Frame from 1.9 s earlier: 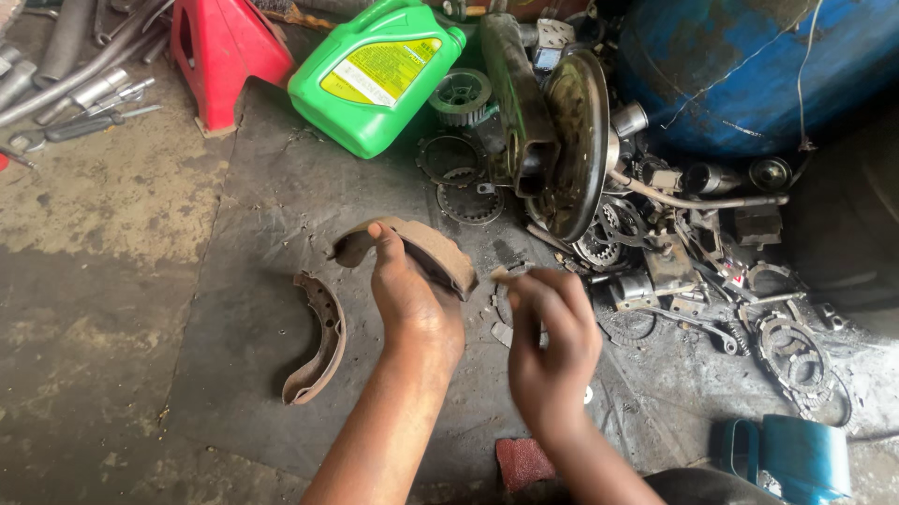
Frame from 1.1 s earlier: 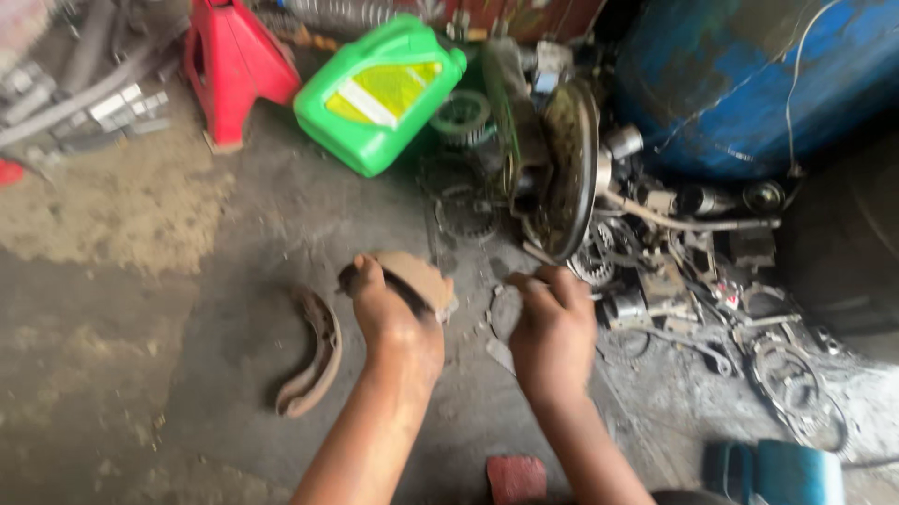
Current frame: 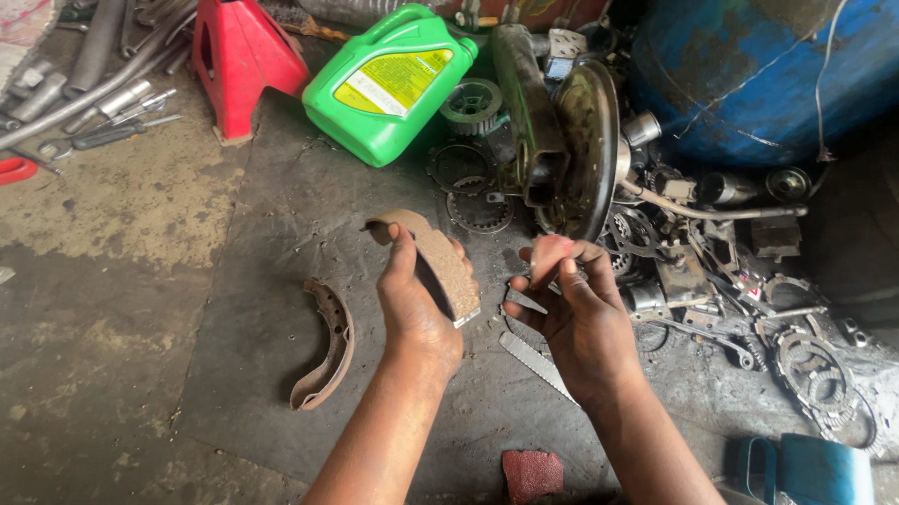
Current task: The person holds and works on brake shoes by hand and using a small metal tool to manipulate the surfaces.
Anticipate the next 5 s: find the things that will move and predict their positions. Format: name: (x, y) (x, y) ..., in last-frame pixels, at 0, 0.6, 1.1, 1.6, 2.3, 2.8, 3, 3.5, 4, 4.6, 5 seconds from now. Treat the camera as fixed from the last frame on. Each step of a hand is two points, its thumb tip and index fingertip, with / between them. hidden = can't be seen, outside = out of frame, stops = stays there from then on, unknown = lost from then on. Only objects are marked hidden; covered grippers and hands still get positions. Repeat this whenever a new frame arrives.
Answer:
curved brake shoe with brown lining: (434, 255) (460, 265) (481, 255) (490, 247) (488, 252) (489, 256) (490, 284) (451, 281) (453, 280) (456, 276) (466, 264)
small folded piece of red sandpaper: (549, 258) (551, 259) (554, 250) (503, 270) (511, 304) (510, 303) (508, 291) (486, 280) (482, 288) (492, 293) (486, 296)
left hand: (388, 227)/(442, 235) (430, 228)/(473, 256) (453, 243)/(497, 265) (468, 234)/(520, 255) (460, 250)/(499, 254) (454, 253)/(500, 253) (465, 265)/(515, 282) (452, 277)/(490, 286) (450, 277)/(480, 285) (458, 266)/(489, 283) (462, 253)/(491, 281)
right hand: (572, 265)/(560, 253) (572, 262)/(568, 255) (575, 267)/(558, 254) (530, 296)/(515, 277) (496, 317)/(500, 307) (514, 305)/(511, 313) (512, 285)/(506, 322) (488, 282)/(476, 308) (483, 293)/(473, 317) (493, 302)/(475, 301) (481, 307)/(470, 303)

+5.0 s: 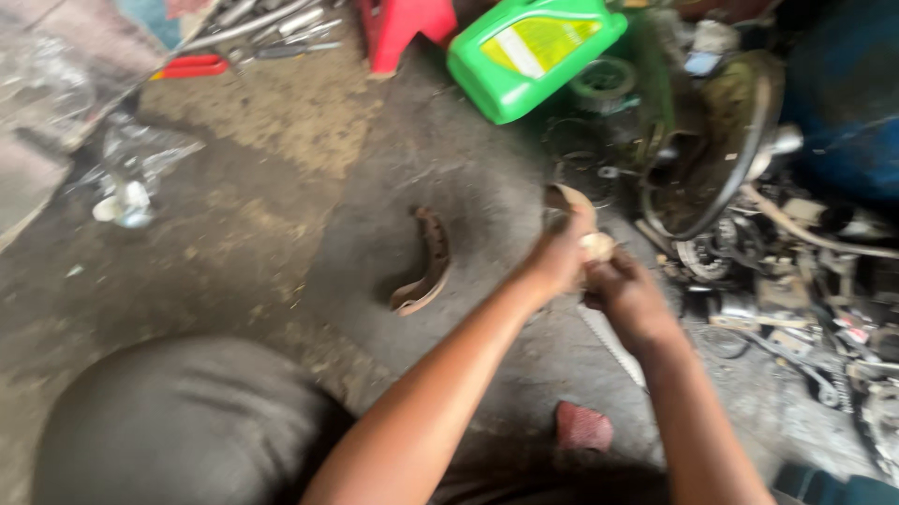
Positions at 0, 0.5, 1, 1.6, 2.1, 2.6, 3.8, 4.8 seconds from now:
curved brake shoe with brown lining: (579, 217) (594, 203) (603, 197) (615, 215) (591, 222) (595, 204) (596, 191) (599, 215)
small folded piece of red sandpaper: (597, 247) (612, 234) (623, 231) (625, 236) (609, 248) (644, 219) (640, 217) (672, 207)
left hand: (579, 204)/(597, 241) (579, 174)/(624, 229) (588, 169)/(630, 206) (596, 189)/(633, 217) (564, 183)/(610, 206) (563, 160)/(603, 186) (581, 162)/(594, 162) (598, 170)/(605, 204)
right hand: (591, 255)/(577, 252) (607, 239)/(594, 248) (606, 236)/(605, 237) (620, 244)/(619, 252) (617, 229)/(610, 245) (656, 208)/(648, 231) (632, 229)/(637, 223) (684, 216)/(667, 204)

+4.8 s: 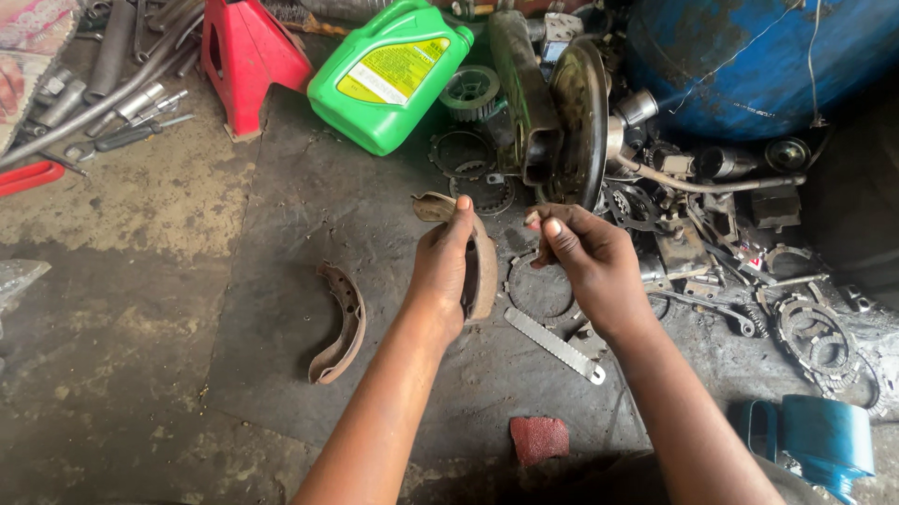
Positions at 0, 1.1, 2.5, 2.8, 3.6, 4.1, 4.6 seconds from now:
curved brake shoe with brown lining: (476, 241) (465, 264) (477, 257) (492, 264) (478, 254) (489, 250) (487, 259)
small folded piece of red sandpaper: (535, 220) (482, 275) (502, 279) (508, 275) (496, 312) (510, 294) (512, 281)
left hand: (461, 200)/(481, 228) (445, 210)/(477, 246) (456, 226)/(486, 272) (476, 239)/(503, 272) (455, 214)/(481, 260) (472, 223)/(489, 265) (481, 235)/(502, 268)
right hand: (547, 227)/(531, 217) (487, 279)/(495, 276) (498, 273)/(517, 283) (505, 279)/(518, 294) (506, 282)/(517, 299) (510, 294)/(523, 313) (516, 267)/(527, 289)

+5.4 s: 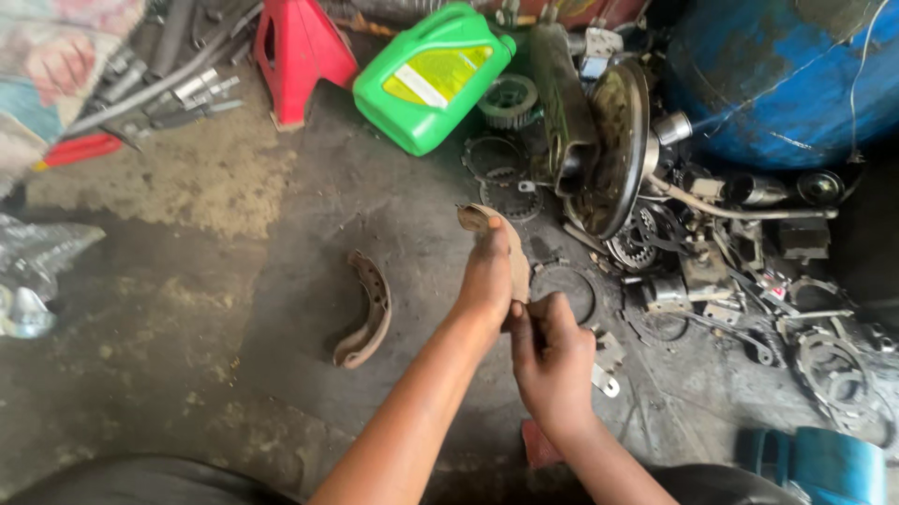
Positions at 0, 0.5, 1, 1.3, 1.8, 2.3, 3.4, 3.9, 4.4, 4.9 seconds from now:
curved brake shoe with brown lining: (511, 252) (515, 240) (515, 241) (518, 235) (521, 232) (515, 239) (507, 244) (504, 245) (522, 233) (518, 230)
small folded piece of red sandpaper: (517, 313) (521, 274) (583, 266) (557, 278) (551, 268) (533, 261) (531, 259) (523, 278) (534, 286) (530, 297)
left hand: (492, 219)/(515, 256) (497, 227)/(525, 234) (485, 197)/(528, 217) (486, 191)/(531, 221) (498, 187)/(539, 223) (501, 192)/(537, 219) (496, 200)/(526, 239) (486, 194)/(513, 237) (504, 203)/(532, 241) (507, 194)/(523, 233)
right hand: (519, 301)/(534, 317) (528, 271)/(538, 287) (589, 246)/(590, 251) (568, 253)/(567, 257) (571, 255)/(560, 248) (540, 266)/(545, 252) (547, 271)/(543, 268) (535, 276)/(538, 280) (537, 278)/(544, 276) (536, 286)/(543, 287)

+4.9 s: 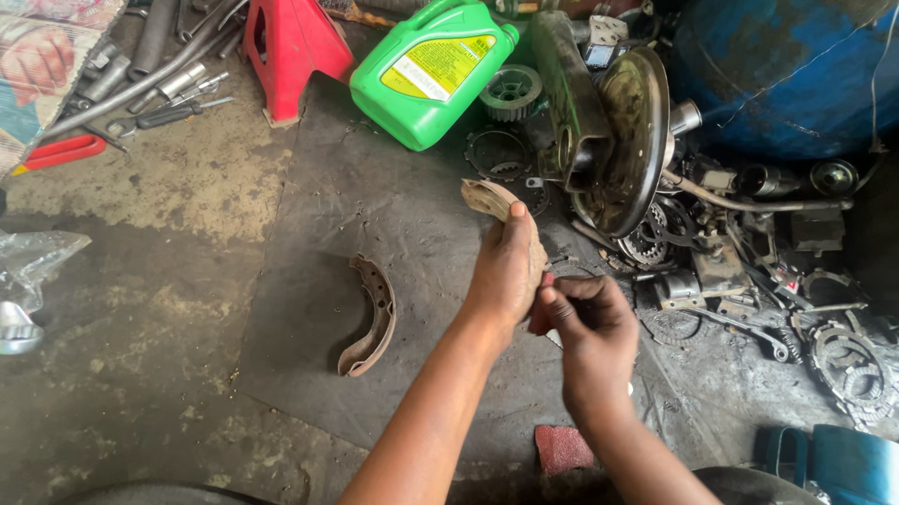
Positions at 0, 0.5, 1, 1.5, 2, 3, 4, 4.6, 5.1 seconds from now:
curved brake shoe with brown lining: (528, 236) (534, 243) (519, 244) (541, 252) (528, 255) (531, 271) (508, 269) (501, 264) (500, 243)
small folded piece of red sandpaper: (542, 304) (558, 289) (540, 307) (561, 304) (548, 298) (551, 299) (532, 319) (523, 327) (533, 283)
left hand: (517, 198)/(533, 238) (526, 222)/(544, 254) (493, 214)/(526, 248) (524, 232)/(547, 262) (507, 227)/(539, 243) (507, 239)/(534, 265) (482, 249)/(518, 267) (476, 236)/(503, 274) (495, 223)/(522, 256)
right hand: (548, 293)/(555, 294) (559, 286)/(563, 286) (554, 302)/(555, 298) (564, 298)/(567, 300) (558, 287)/(562, 292) (557, 291)/(563, 307) (539, 300)/(544, 309) (529, 307)/(534, 314) (542, 294)/(539, 304)

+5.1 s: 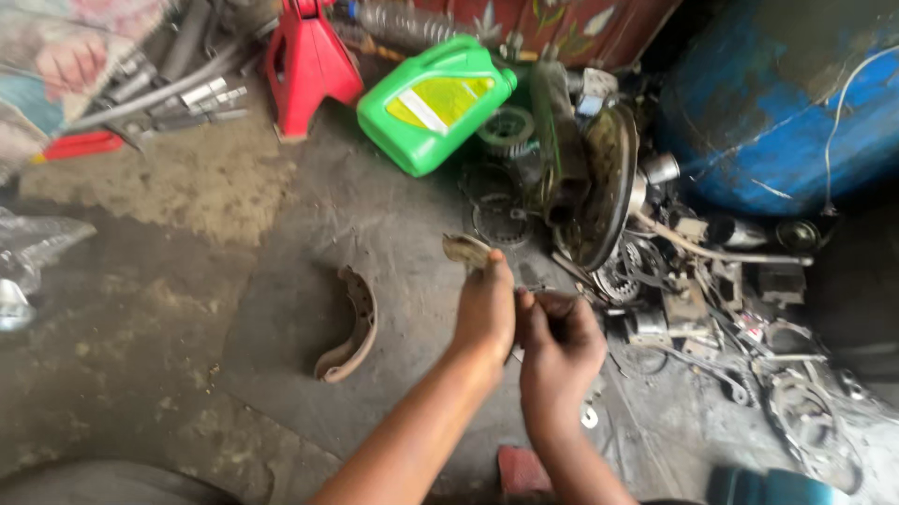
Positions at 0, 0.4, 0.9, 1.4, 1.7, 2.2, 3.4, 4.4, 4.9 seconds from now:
curved brake shoe with brown lining: (494, 269) (492, 289) (507, 296) (510, 290) (503, 283) (502, 288) (485, 263) (497, 261) (503, 257)
small folded piece of red sandpaper: (523, 309) (503, 369) (526, 310) (529, 342) (523, 332) (515, 354) (590, 299) (595, 295) (583, 297)
left hand: (491, 250)/(515, 282) (475, 257)/(494, 291) (494, 276)/(520, 307) (497, 256)/(511, 265) (485, 247)/(502, 271) (484, 259)/(501, 268) (460, 216)/(496, 246) (472, 208)/(514, 243) (474, 212)/(514, 243)
right hand: (530, 319)/(527, 329) (518, 335)/(520, 345) (529, 316)/(536, 329) (532, 324)/(533, 338) (531, 317)/(533, 331) (529, 320)/(529, 330) (601, 284)/(595, 287) (619, 277)/(602, 278) (604, 276)/(594, 278)

